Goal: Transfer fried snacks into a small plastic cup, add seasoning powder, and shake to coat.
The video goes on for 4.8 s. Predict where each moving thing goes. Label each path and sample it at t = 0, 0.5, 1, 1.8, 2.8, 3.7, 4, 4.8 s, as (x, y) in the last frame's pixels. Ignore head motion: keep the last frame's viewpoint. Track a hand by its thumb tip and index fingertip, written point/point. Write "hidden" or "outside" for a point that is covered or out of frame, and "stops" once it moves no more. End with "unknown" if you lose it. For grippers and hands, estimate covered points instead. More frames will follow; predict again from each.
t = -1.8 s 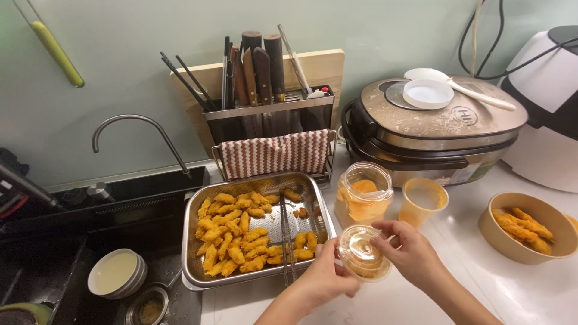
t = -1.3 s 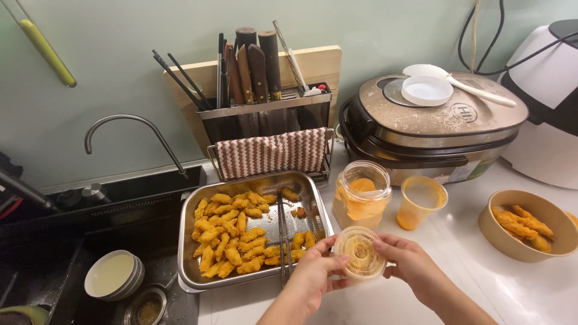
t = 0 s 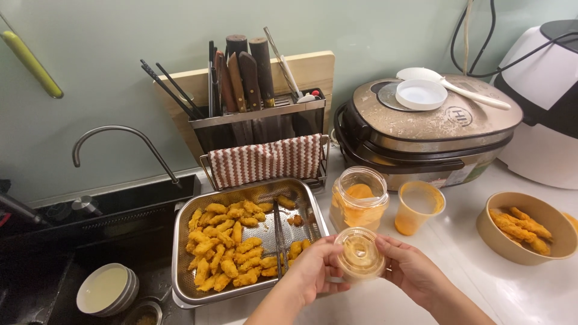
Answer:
clear lidded plastic cup of fried snacks: (359, 255) (360, 258) (358, 255) (320, 258) (259, 233) (270, 225) (273, 225) (275, 233)
left hand: (341, 244)/(344, 239) (341, 236)/(348, 241) (340, 233)/(347, 238) (286, 214)/(325, 223) (194, 232)/(235, 215) (209, 227)/(245, 213) (212, 227)/(246, 215) (219, 229)/(248, 221)
right hand: (381, 238)/(365, 238) (375, 235)/(363, 232) (368, 259)/(360, 223) (319, 269)/(306, 217) (285, 209)/(284, 191) (296, 201)/(295, 182) (296, 201)/(293, 183) (301, 205)/(297, 188)

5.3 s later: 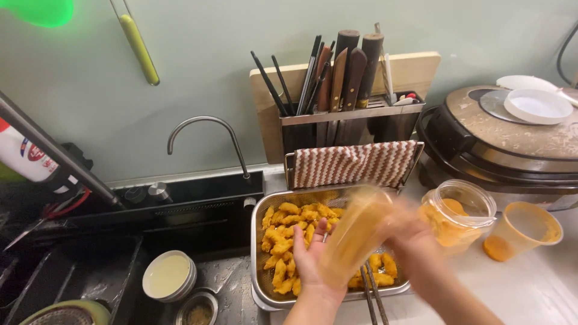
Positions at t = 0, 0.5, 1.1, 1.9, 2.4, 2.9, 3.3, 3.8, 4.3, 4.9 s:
clear lidded plastic cup of fried snacks: (358, 237) (397, 200) (387, 207) (370, 226) (412, 198) (408, 203) (366, 236) (421, 203) (394, 211) (409, 202)
left hand: (293, 227)/(323, 224) (297, 225)/(325, 225) (304, 220)/(329, 220) (364, 243)/(347, 222) (303, 224)/(344, 220) (287, 229)/(324, 220) (290, 226)/(327, 216) (292, 227)/(329, 219) (294, 227)/(329, 221) (298, 223)/(330, 220)
right hand: (396, 217)/(390, 197) (422, 197)/(404, 182) (421, 197)/(401, 183) (396, 216)/(390, 191) (445, 197)/(422, 181) (427, 204)/(408, 188) (401, 217)/(394, 197) (452, 203)/(423, 182) (422, 205)/(401, 192) (424, 205)/(410, 187)

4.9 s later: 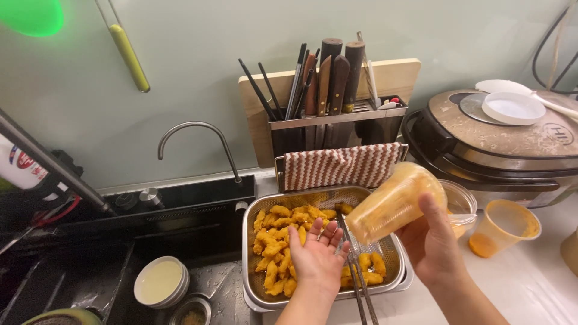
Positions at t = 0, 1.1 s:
clear lidded plastic cup of fried snacks: (396, 204) (377, 221)
left hand: (291, 227)/(321, 223) (314, 227)/(362, 248)
right hand: (409, 206)/(396, 189) (408, 218)/(400, 190)

